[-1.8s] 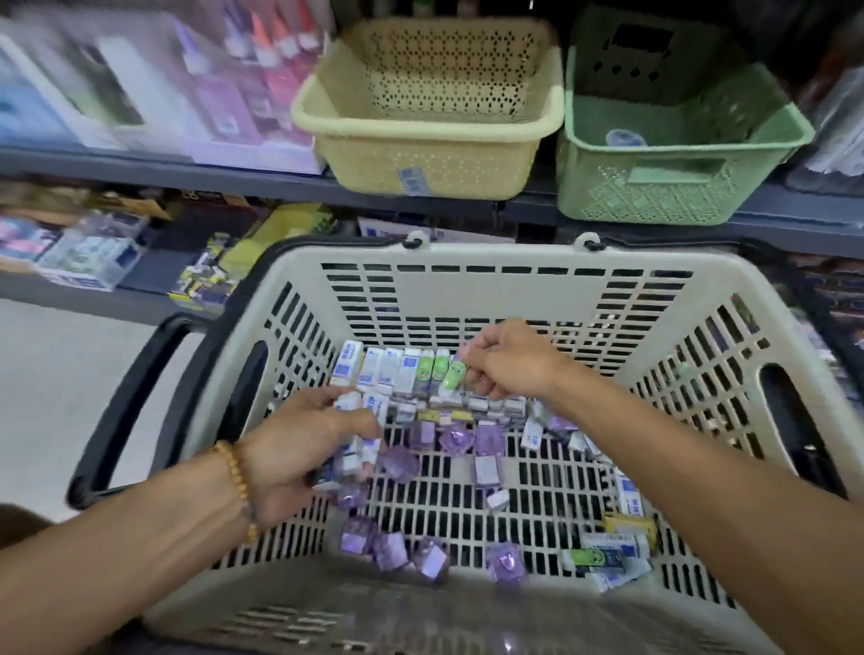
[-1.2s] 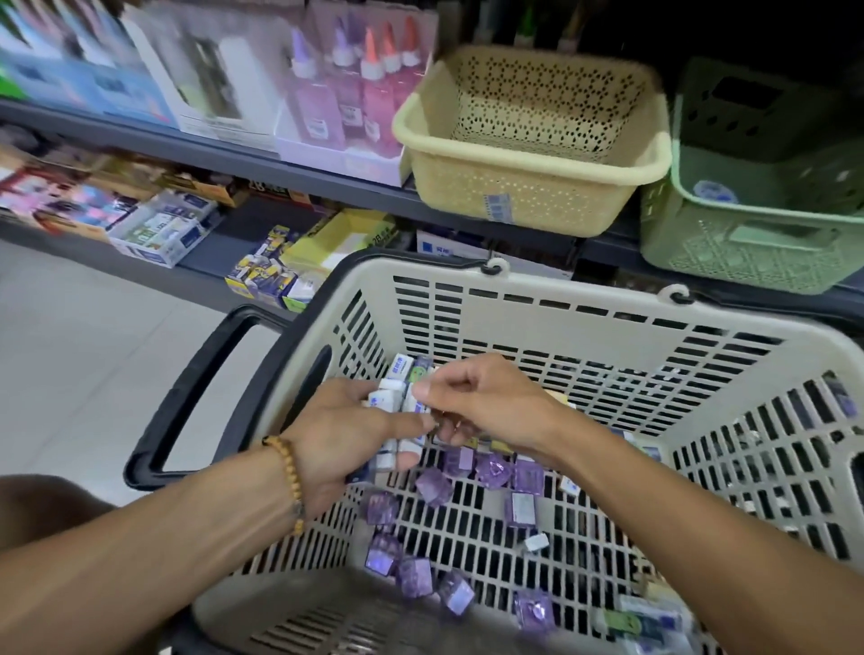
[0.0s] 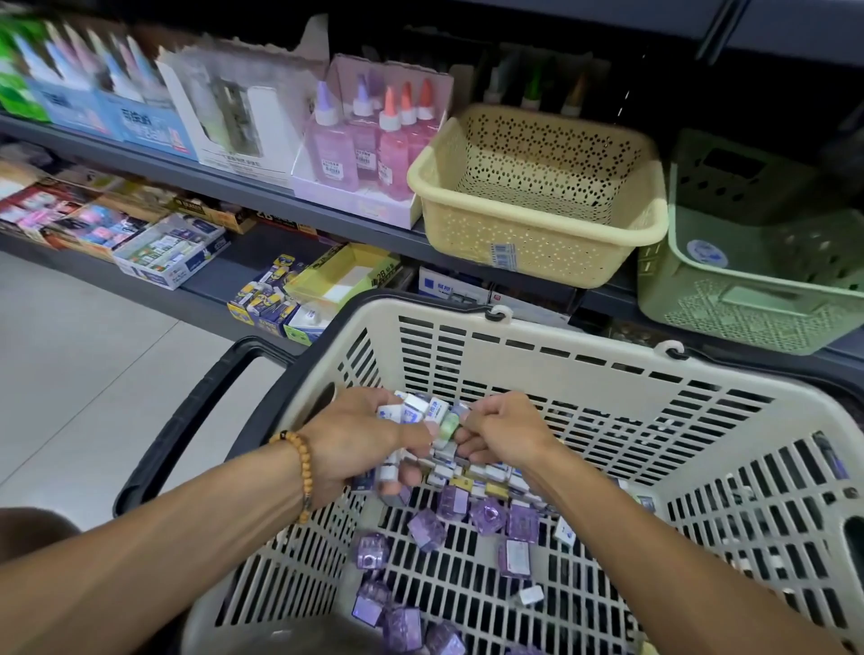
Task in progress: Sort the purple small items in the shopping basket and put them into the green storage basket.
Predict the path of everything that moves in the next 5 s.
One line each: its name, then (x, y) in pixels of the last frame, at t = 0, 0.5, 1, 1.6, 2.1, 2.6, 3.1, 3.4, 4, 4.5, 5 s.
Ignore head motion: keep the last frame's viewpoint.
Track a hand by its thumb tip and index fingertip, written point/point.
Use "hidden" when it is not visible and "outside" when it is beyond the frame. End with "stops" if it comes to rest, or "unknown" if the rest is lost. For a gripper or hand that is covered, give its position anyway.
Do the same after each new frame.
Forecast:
white and blue eraser: (531, 594) (531, 594) (531, 594) (531, 594) (531, 594) (532, 585) (495, 505) (504, 470) (716, 432) (731, 421) (725, 415)
green and gray eraser: hidden hidden hidden hidden (511, 485) (579, 471) (518, 454) (503, 438) stops
bunch of erasers: (396, 435) (405, 443) (423, 452) (434, 459) hidden hidden hidden hidden hidden hidden hidden
white and blue eraser: hidden hidden (433, 423) (487, 438) stops
bunch of assorted erasers: hidden hidden hidden hidden hidden hidden hidden hidden (639, 533) (639, 533) (654, 558)
left hand: (438, 430)/(421, 418) (446, 457)/(439, 438) (429, 460)/(439, 439) (456, 459)/(463, 452) (513, 474)/(501, 464) (538, 597)/(534, 589) (493, 487)/(486, 491) (497, 464)/(487, 458) (622, 567)/(626, 530) (637, 567)/(676, 522) (655, 596)/(682, 539)
right hand: (462, 418)/(456, 431) (463, 406)/(456, 416) (472, 403)/(466, 425) (504, 434)/(498, 442) (516, 485)/(514, 497) (603, 466)/(601, 480) (534, 441)/(532, 451) (525, 422)/(519, 439) (713, 433)/(731, 450) (754, 425)/(751, 434) (750, 419)/(750, 432)

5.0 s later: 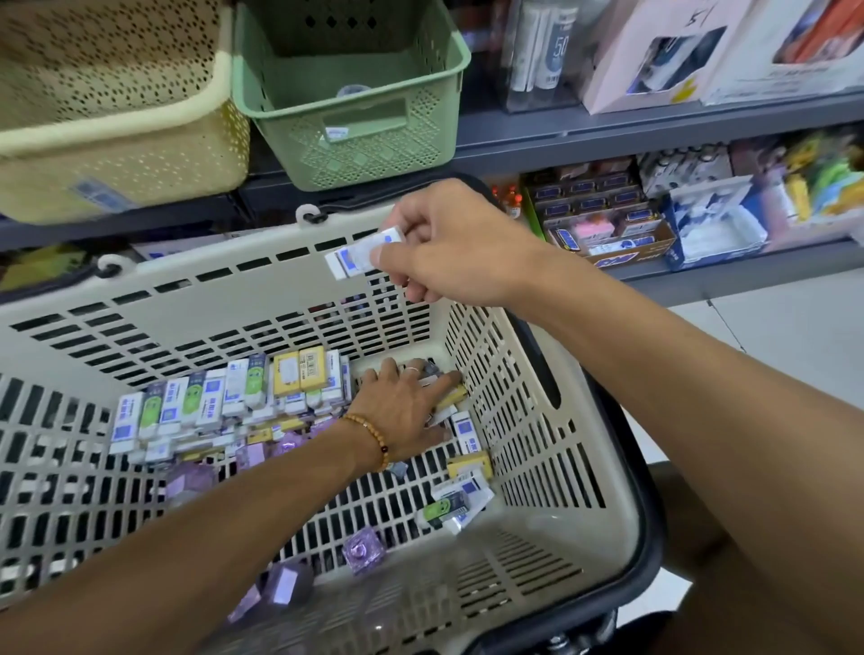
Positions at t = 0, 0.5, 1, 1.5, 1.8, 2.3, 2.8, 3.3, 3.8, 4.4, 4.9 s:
white and blue eraser: (362, 255) (356, 262) (361, 266) (356, 262) (331, 283) (271, 357) hidden hidden hidden hidden hidden
bunch of assorted erasers: (445, 394) (443, 404) (446, 404) (435, 403) (334, 431) (152, 430) (167, 413) (169, 413) (167, 414) (162, 426) (167, 422)
yellow eraser: hidden hidden hidden (441, 389) (325, 407) (110, 399) (123, 383) (118, 380) (129, 380) (128, 393) (126, 394)
left hand: (453, 423)/(458, 367) (439, 418)/(455, 377) (446, 428)/(466, 384) (446, 422)/(461, 375) (353, 450)/(361, 412) (155, 420)/(201, 394) (173, 396)/(203, 383) (151, 389)/(202, 380) (156, 388)/(208, 382) (165, 405)/(197, 401) (171, 404)/(199, 402)
right hand: (376, 248)/(399, 259) (369, 258)/(385, 270) (374, 260)/(389, 271) (367, 255)/(383, 267) (341, 277)/(360, 289) (290, 356)/(291, 370) (242, 350)/(251, 370) (321, 351)/(308, 351) (219, 406)/(212, 411) (338, 343)/(331, 350) (318, 328)/(315, 349)

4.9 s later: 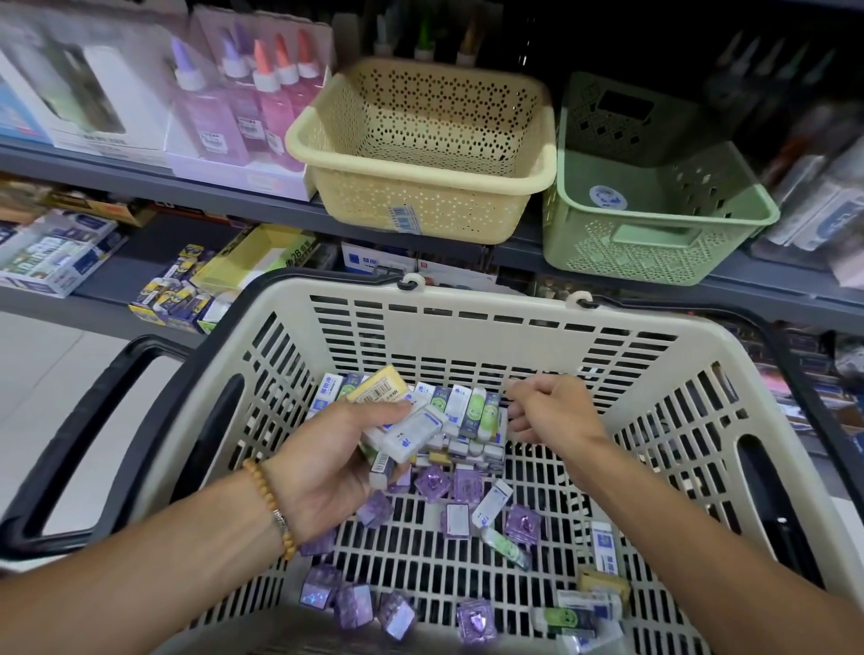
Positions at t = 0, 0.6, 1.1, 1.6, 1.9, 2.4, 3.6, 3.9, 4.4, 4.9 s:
green and gray eraser: hidden hidden hidden hidden hidden hidden hidden (408, 421) (555, 434) (547, 421)
bunch of assorted erasers: (393, 424) (286, 455) (304, 448) (292, 445) (306, 438) (307, 432) (347, 429) hidden hidden hidden
yellow eraser: (378, 388) (272, 427) (295, 409) (337, 389) stops
left hand: (418, 414)/(422, 417) (310, 439)/(324, 445) (323, 424)/(336, 429) (310, 440)/(318, 417) (336, 438)/(341, 410) (320, 412)/(328, 402) (358, 417)/(351, 400) (416, 447)/(412, 434) (500, 559)/(519, 475) (499, 528)/(492, 524)
right hand: (507, 384)/(500, 402) (353, 382)/(362, 396) (310, 403)/(305, 411) (357, 380)/(351, 383) (333, 398)/(330, 405) (375, 385)/(368, 387) (406, 376)/(396, 388) (403, 408)/(404, 410) (552, 414)/(562, 419) (542, 401)/(549, 398)

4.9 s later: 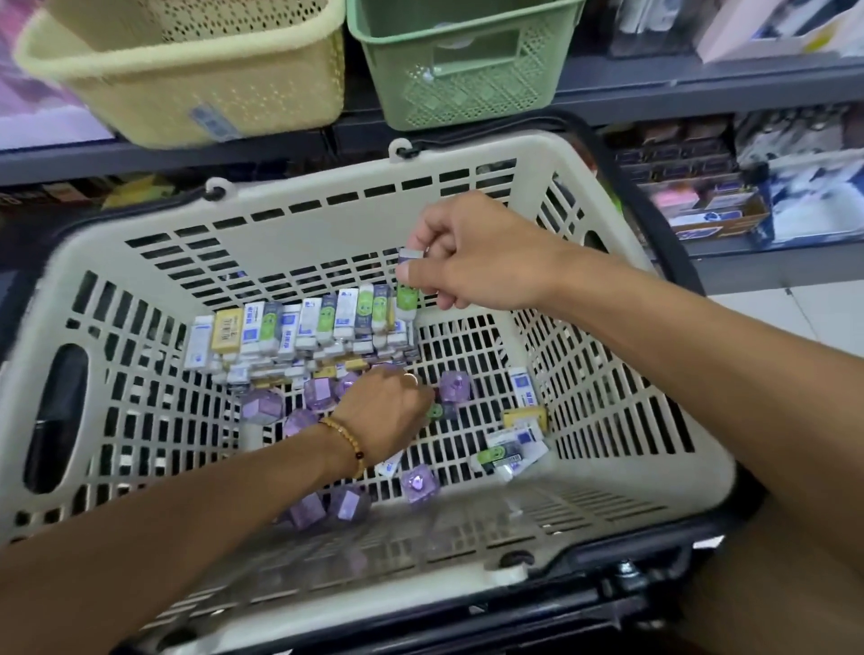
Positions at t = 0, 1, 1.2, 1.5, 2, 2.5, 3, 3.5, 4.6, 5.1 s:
green and gray eraser: (408, 288) (399, 281) (408, 278) (418, 271) (428, 267) (431, 269) (433, 266) (434, 270) (268, 314) hidden
bunch of mixed erasers: (516, 438) (516, 438) (516, 438) (516, 438) (521, 439) (525, 444) (519, 428) (511, 411) (180, 355) (203, 344)
yellow eraser: hidden hidden hidden hidden hidden hidden hidden hidden (210, 332) (213, 314)
left hand: (429, 406)/(422, 405) (418, 444)/(401, 418) (425, 437)/(414, 422) (512, 402)/(521, 387) (529, 475)/(535, 379) (536, 473)/(540, 394) (523, 453)/(536, 397) (511, 435)/(531, 381) (171, 313)/(240, 328) (226, 310)/(252, 299)
right hand: (393, 269)/(406, 265) (388, 261)/(402, 257) (395, 260)/(409, 257) (409, 248)/(422, 249) (424, 242)/(434, 239) (422, 247)/(431, 242) (425, 244)/(434, 242) (425, 248)/(434, 243) (258, 275)/(262, 298) (216, 295)/(227, 301)

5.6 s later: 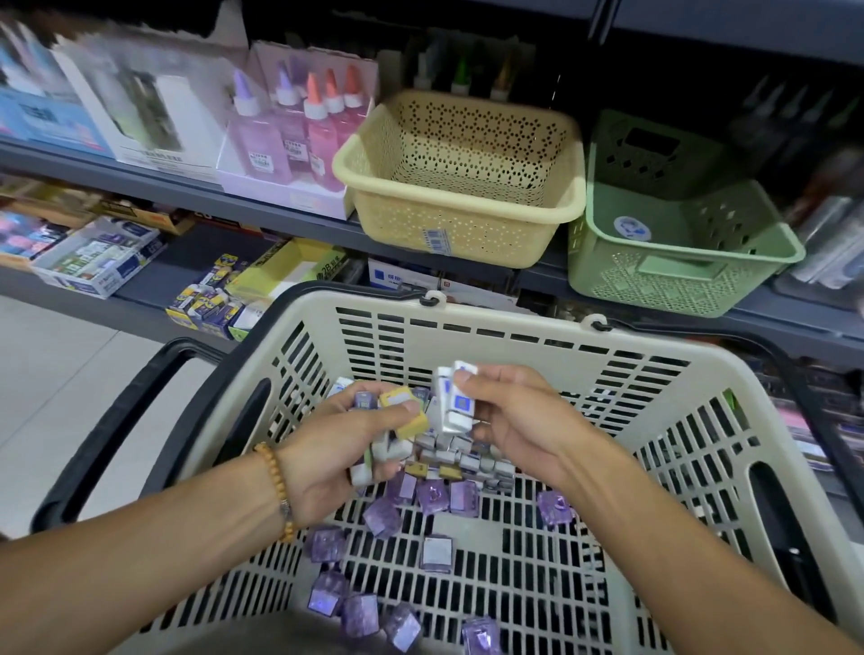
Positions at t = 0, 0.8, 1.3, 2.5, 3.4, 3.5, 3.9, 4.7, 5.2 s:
bunch of mixed erasers: (382, 427) (365, 417) (376, 421) (394, 442) (323, 465) (318, 461) (323, 450) (354, 443) hidden
pair of white and blue erasers: (456, 397) (441, 423) hidden (439, 418) stops
yellow eraser: (404, 411) (380, 398) (412, 414) (472, 416) stops
white and blue eraser: hidden hidden hidden (510, 430) (495, 413) stops
white and blue eraser: hidden hidden hidden hidden (380, 401) (351, 403) (331, 392) stops
left hand: (422, 407)/(412, 395) (399, 396)/(392, 397) (433, 427)/(416, 419) (425, 421)/(413, 425) (338, 486)/(360, 465) (336, 488)/(359, 464) (349, 474)/(357, 451) (362, 437)/(366, 437) (343, 416)/(349, 405)
right hand: (449, 380)/(441, 387) (464, 409)/(457, 408) (409, 398)/(405, 399) (517, 421)/(513, 430) (389, 387)/(387, 401) (360, 389)/(359, 401) (324, 419)/(318, 414) (351, 409)/(352, 410) (401, 392)/(387, 398)

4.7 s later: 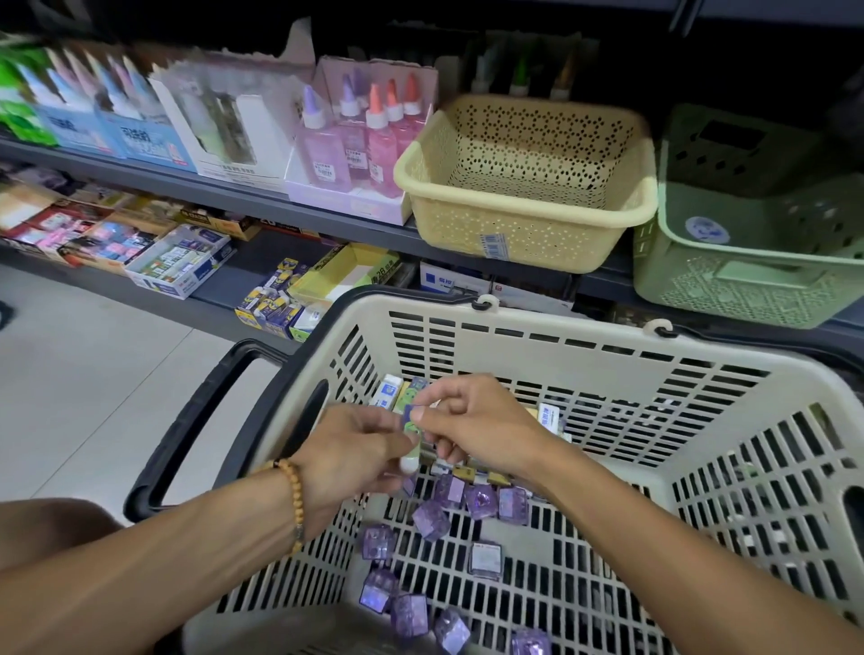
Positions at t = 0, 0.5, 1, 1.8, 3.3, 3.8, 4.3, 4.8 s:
bunch of purple sharpeners: hidden hidden (449, 497) (465, 553) (568, 648) (608, 507) (700, 267) (717, 273)
pair of purple sharpeners: (613, 530) (613, 530) (613, 530) (539, 557) (692, 628) (745, 517) outside outside
left hand: (418, 440)/(420, 441) (399, 419)/(406, 409) (459, 524)/(441, 474) (476, 603)/(483, 508) outside/(570, 638) (635, 546)/(642, 516) (745, 288)/(730, 255) (771, 286)/(735, 267)
right hand: (408, 412)/(408, 414) (454, 397)/(440, 402) (609, 481)/(603, 497) (533, 574)/(515, 535) (691, 649)/(656, 599) (741, 519)/(716, 482) (849, 224)/outside (808, 256)/(831, 221)

